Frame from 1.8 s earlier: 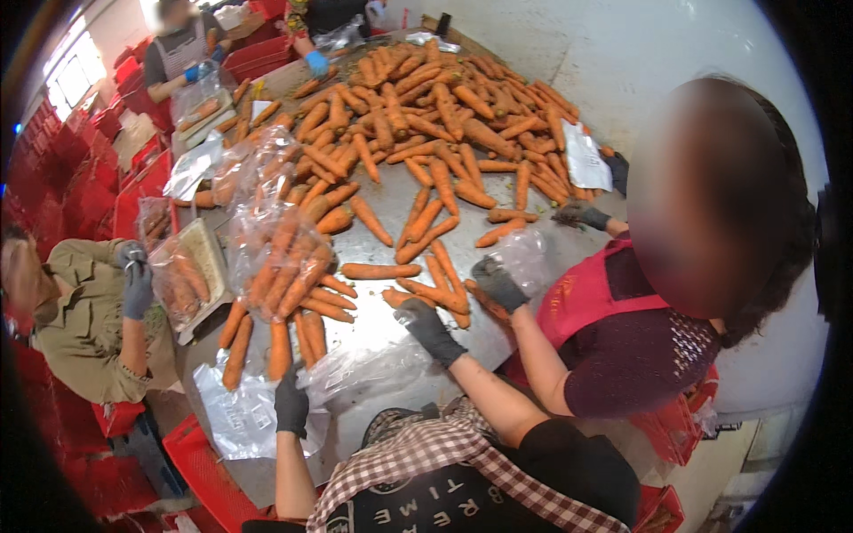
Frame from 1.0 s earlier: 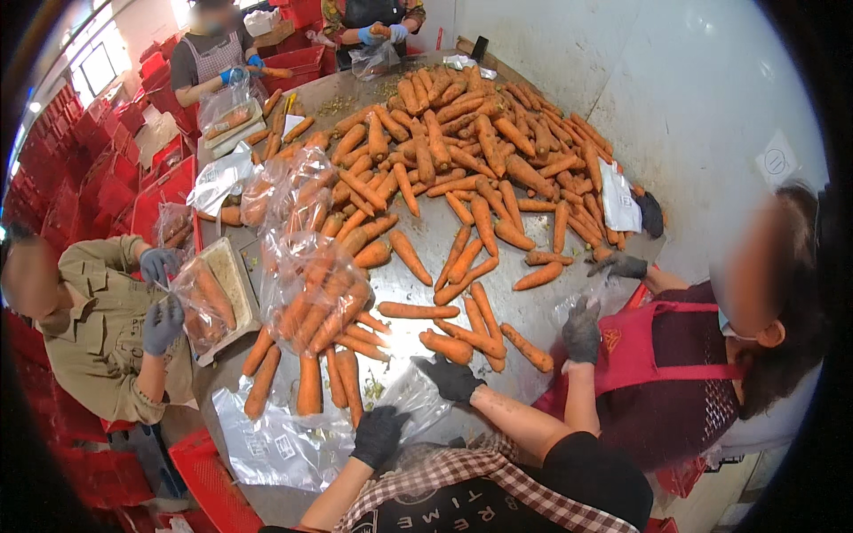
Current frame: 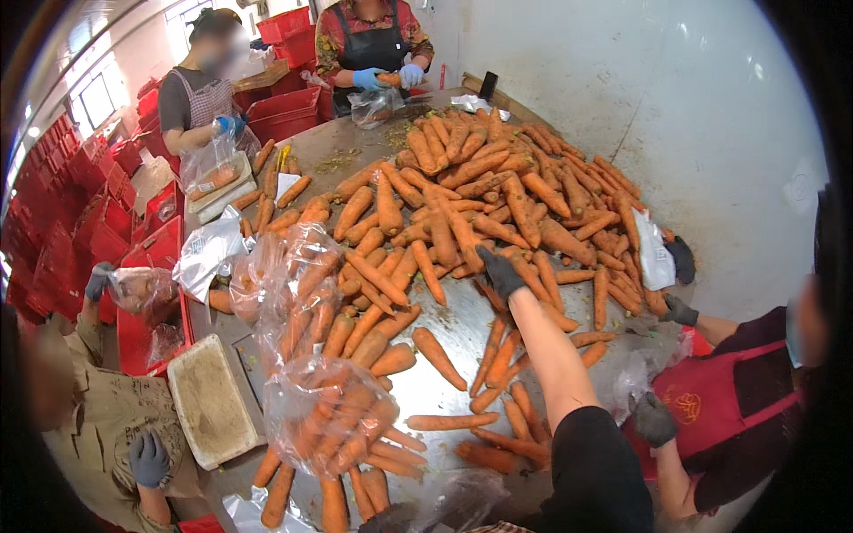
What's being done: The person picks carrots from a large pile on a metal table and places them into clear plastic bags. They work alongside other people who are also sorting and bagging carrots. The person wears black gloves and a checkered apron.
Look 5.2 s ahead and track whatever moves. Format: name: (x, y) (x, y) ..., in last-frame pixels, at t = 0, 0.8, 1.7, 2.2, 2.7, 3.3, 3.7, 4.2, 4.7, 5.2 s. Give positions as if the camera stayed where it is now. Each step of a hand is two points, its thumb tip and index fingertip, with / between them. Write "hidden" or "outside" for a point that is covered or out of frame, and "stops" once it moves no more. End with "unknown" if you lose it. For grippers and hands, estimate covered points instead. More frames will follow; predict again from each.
long tapered carrot: (461, 233) outside outside outside outside outside outside outside outside outside
clear plastic bag: (456, 498) outside stops
left hand: (398, 524)/(404, 511) (465, 491)/(455, 477) (330, 515)/(327, 507) (351, 530)/(348, 518) outside (357, 521)/(355, 521) outside/(357, 530) (369, 529)/(357, 530) outside outside
right hand: (478, 245)/(481, 253) (469, 516)/(464, 483) (510, 518)/(488, 505) (503, 502)/(477, 501) (510, 495)/(487, 492) (494, 513)/(472, 511) (499, 519)/(476, 517) (493, 519)/(469, 515) outside/(474, 530) outside

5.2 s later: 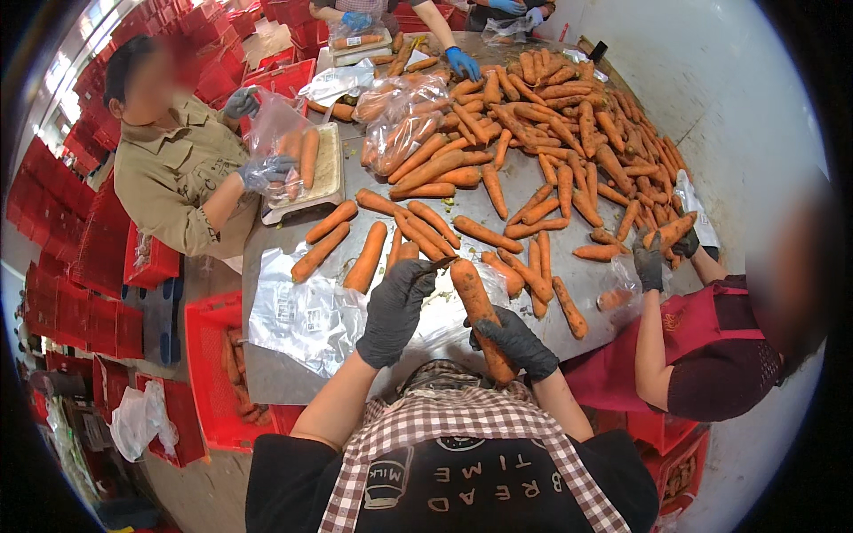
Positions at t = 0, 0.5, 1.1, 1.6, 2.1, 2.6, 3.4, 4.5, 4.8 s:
long tapered carrot: (481, 320) (481, 321) (486, 308) (478, 260) (459, 253) (429, 246) (370, 258) (449, 321) (449, 319)
clear plastic bag: (443, 320) (443, 320) (443, 320) (443, 320) (443, 320) (443, 320) (454, 317) (464, 326) (464, 316)
small knife: (435, 266) (460, 270) (349, 271) (387, 304) (387, 304) (387, 304) hidden hidden hidden
left hand: (430, 286)/(428, 267) (436, 280)/(445, 257) (369, 280)/(368, 275) (463, 299)/(455, 280) (431, 271)/(454, 277) (422, 266)/(438, 259) (412, 281)/(410, 266) (404, 328)/(399, 320) (406, 340)/(399, 336)
right hand: (479, 323)/(469, 327) (482, 325)/(471, 329) (489, 317)/(474, 315) (490, 248)/(471, 245) (475, 242)/(456, 240) (458, 274)/(453, 260) (492, 286)/(492, 276) (538, 317)/(528, 289) (542, 303)/(525, 283)

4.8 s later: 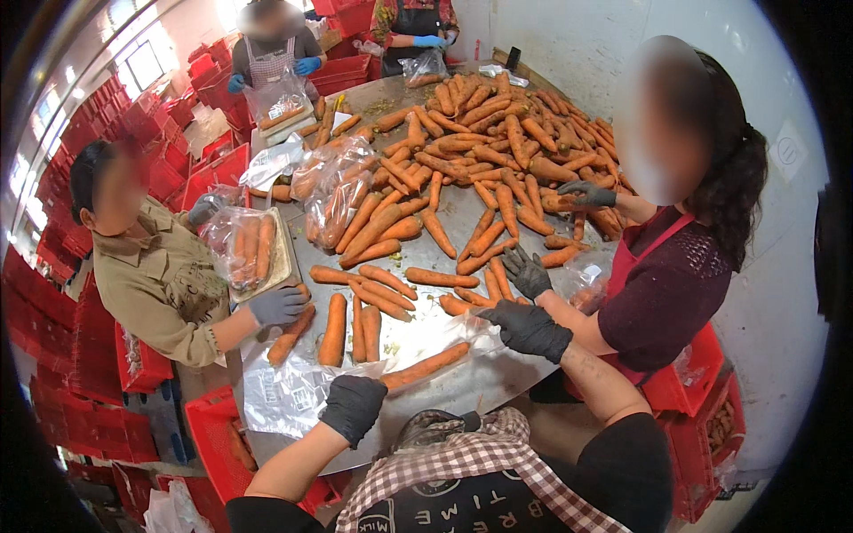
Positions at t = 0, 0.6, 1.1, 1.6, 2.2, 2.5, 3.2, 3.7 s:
large thick carrot: (414, 129) (414, 129) (414, 129) (417, 129) (396, 198) (378, 282) (358, 331) (346, 347)
clear plastic bag: (433, 362) (429, 354) (428, 342) (439, 329) (430, 364) stops
left hand: (380, 400)/(374, 397) (383, 365)/(383, 358) (378, 314)/(385, 320) (368, 318)/(373, 322) (355, 259)/(371, 258) (352, 272)/(375, 270) (382, 331)/(368, 314) (364, 341)/(350, 319)
right hand: (502, 330)/(480, 318) (475, 254)/(464, 249) (425, 179)/(430, 173) (411, 146)/(428, 137) (453, 207)/(424, 218) (469, 259)/(424, 278) (448, 319)/(439, 317) (445, 336)/(442, 331)

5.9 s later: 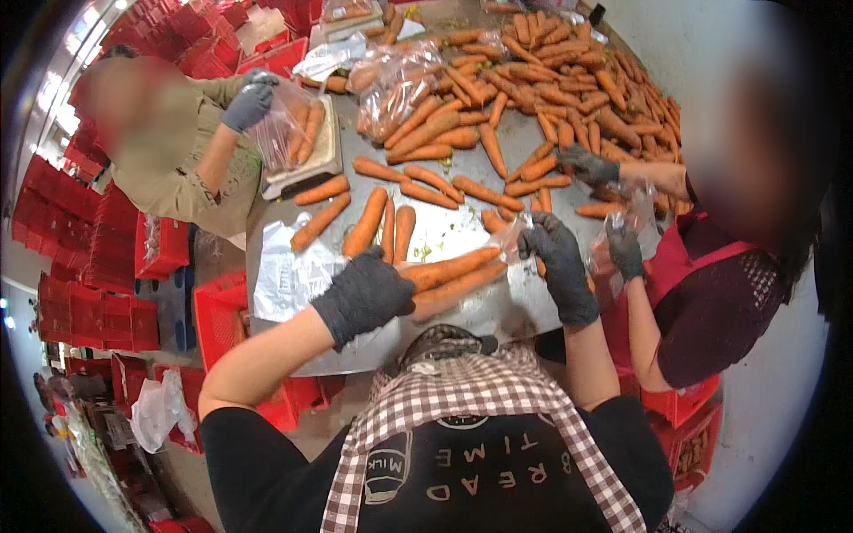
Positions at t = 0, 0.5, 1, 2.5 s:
long tapered carrot: (460, 289) (451, 302) (422, 109) hidden
large thick carrot: (446, 269) (443, 289) (416, 94) hidden
clear plastic bag: (467, 276) (452, 299) (419, 90) hidden
clear plastic bag: (293, 273) (293, 273) (293, 273) (347, 256)
left hand: (409, 305)/(396, 296) (441, 256)/(437, 231) (338, 269)/(333, 256) (336, 280)/(332, 277)
right hand: (529, 233)/(523, 226) (448, 258)/(444, 252) (410, 20)/(410, 27) (414, 282)/(440, 227)

